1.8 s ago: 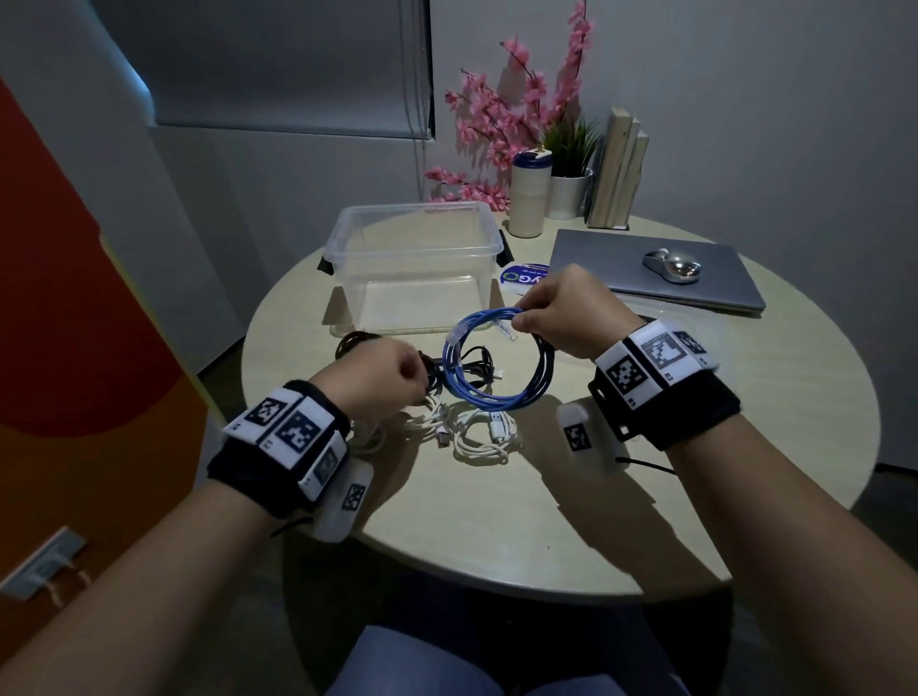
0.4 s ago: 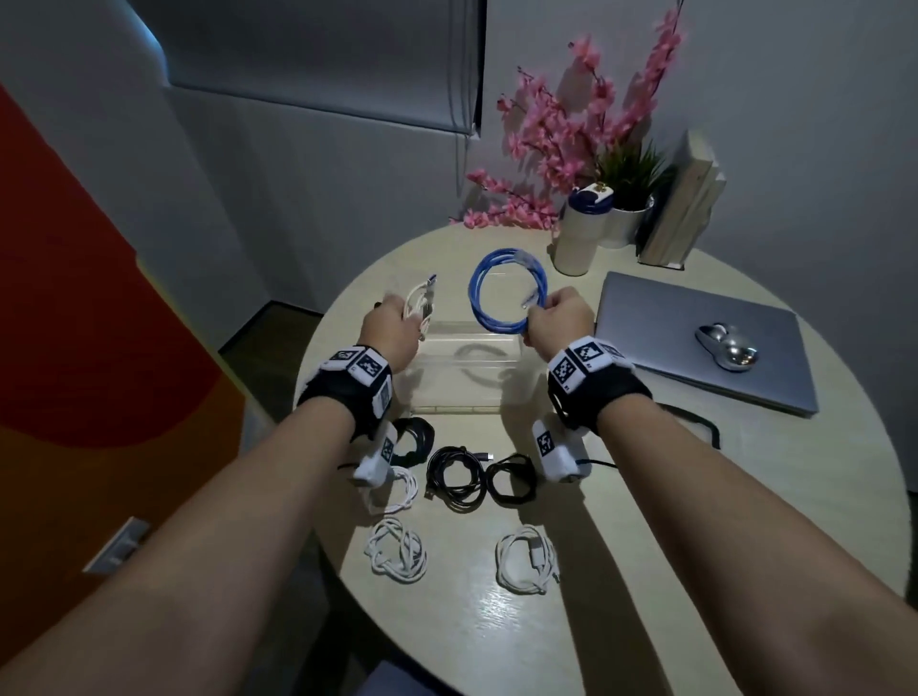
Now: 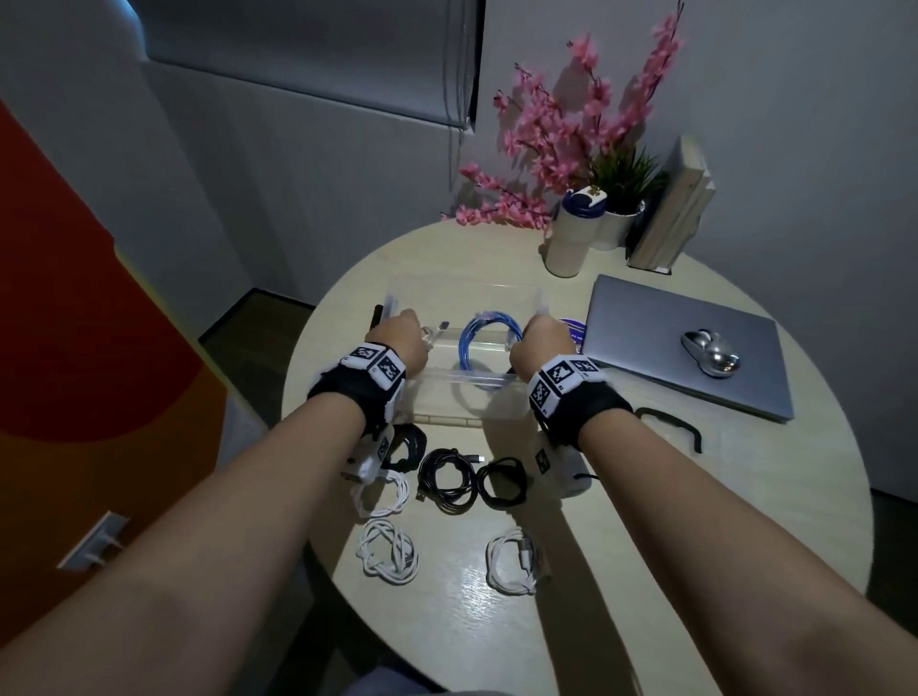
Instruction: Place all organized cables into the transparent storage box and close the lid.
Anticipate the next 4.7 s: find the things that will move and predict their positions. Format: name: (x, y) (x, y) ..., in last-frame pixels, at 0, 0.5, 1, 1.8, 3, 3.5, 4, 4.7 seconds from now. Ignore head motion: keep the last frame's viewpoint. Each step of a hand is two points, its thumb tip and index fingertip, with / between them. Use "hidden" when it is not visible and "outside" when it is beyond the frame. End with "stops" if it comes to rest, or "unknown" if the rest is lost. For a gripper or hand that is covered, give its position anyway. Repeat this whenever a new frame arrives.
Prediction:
coiled blue data cable: (491, 346) (489, 377) (486, 384) (495, 398) stops
coiled white cable: (429, 339) (446, 365) (441, 378) (430, 405) (430, 405) (430, 405) hidden hidden
coiled white cable: (387, 551) (387, 551) (387, 551) (387, 551) (427, 347) (431, 375) (434, 401) (434, 401)
coiled white cable: (515, 561) (515, 561) (515, 561) (515, 561) (507, 369) (496, 377) (501, 396) (501, 396)
left hand: (420, 339)/(408, 329) (430, 369)/(424, 369) (428, 384)/(418, 381) (399, 509)/(419, 511) (422, 338)/(434, 338) (425, 377)/(426, 375) (440, 354)/(444, 357) (382, 540)/(369, 523)
right hand: (519, 335)/(531, 333) (513, 363)/(506, 355) (495, 384)/(509, 382) (492, 499)/(498, 504) (528, 356)/(519, 351) (501, 359)/(513, 365) (532, 350)/(520, 356) (511, 518)/(512, 507)

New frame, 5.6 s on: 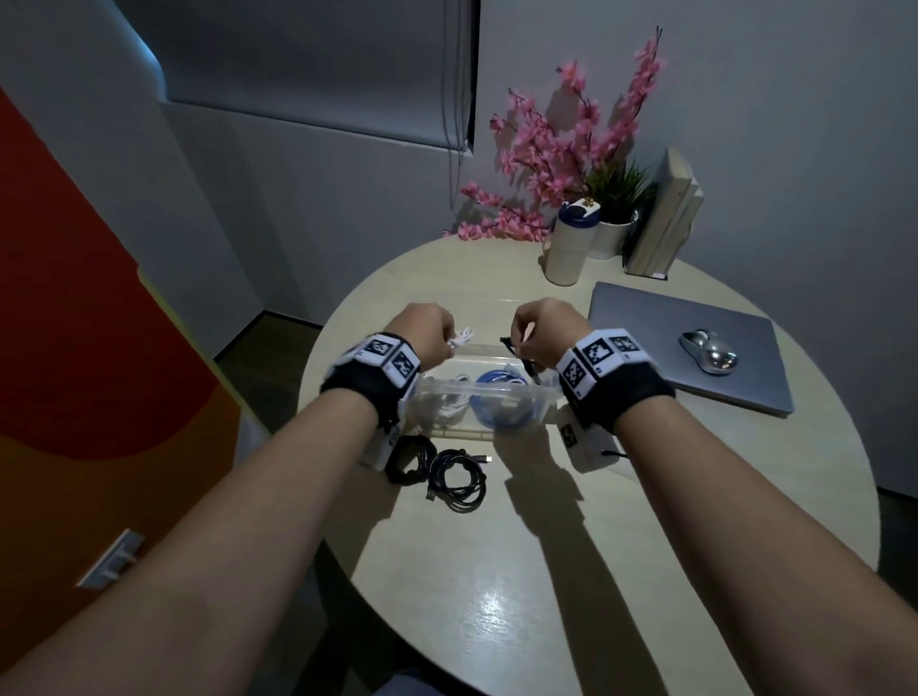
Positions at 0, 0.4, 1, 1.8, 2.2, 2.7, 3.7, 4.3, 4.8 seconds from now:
small coiled white cable: (458, 340) hidden hidden (430, 370) stops
small coiled black cable: (521, 357) (505, 345) (499, 365) (508, 365) (508, 365) (508, 365) hidden hidden hidden
coiled black cable: (410, 459) (410, 459) (410, 459) (415, 461) (416, 450) (450, 339) hidden hidden (470, 366)
large coiled black cable: (458, 479) (458, 479) (458, 479) (453, 478) (462, 472) (505, 415) hidden (509, 368) (509, 368)
right hand: (527, 348)/(515, 348) (509, 355)/(514, 353) (506, 360)/(509, 364) (483, 508)/(478, 495) (473, 502)/(476, 482) (484, 411)/(493, 421) unknown

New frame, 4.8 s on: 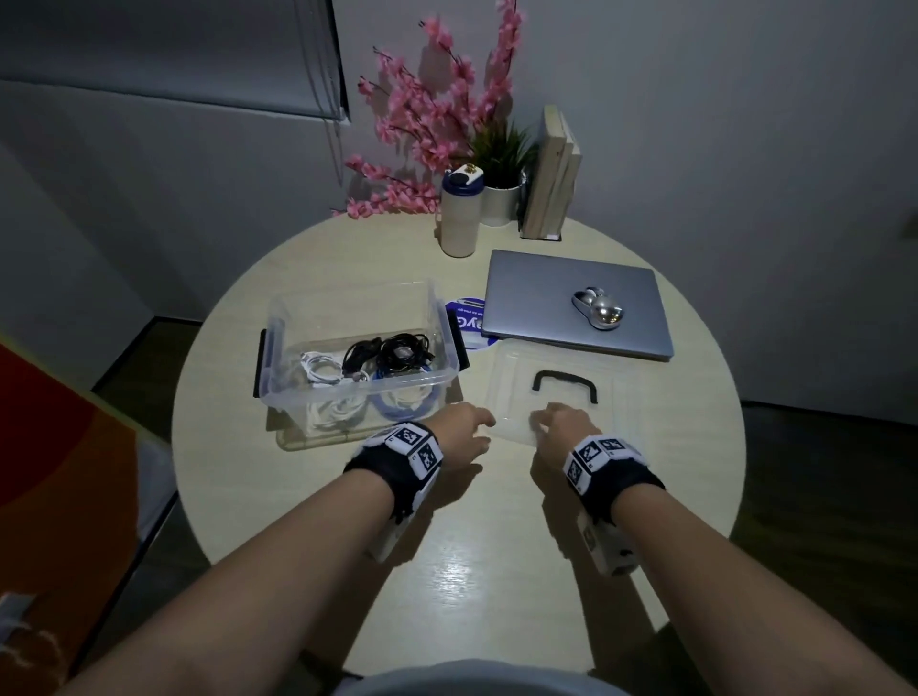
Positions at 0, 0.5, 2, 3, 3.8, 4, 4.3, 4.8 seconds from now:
transparent lid with black handle: (564, 399) (529, 444) (466, 325) (355, 334) stops
left hand: (487, 440)/(490, 419) (450, 454)/(443, 431) (391, 298)/(377, 284) (278, 346)/(261, 348) (257, 341)/(279, 355) (270, 344)/(291, 355) (271, 346)/(290, 356) (293, 342)/(260, 348)
right hand: (545, 434)/(536, 431) (596, 451)/(602, 425) (537, 350)/(534, 351) (442, 333)/(452, 314) (447, 324)/(453, 338) (438, 325)/(448, 336) (432, 331)/(447, 343) (432, 334)/(447, 345)

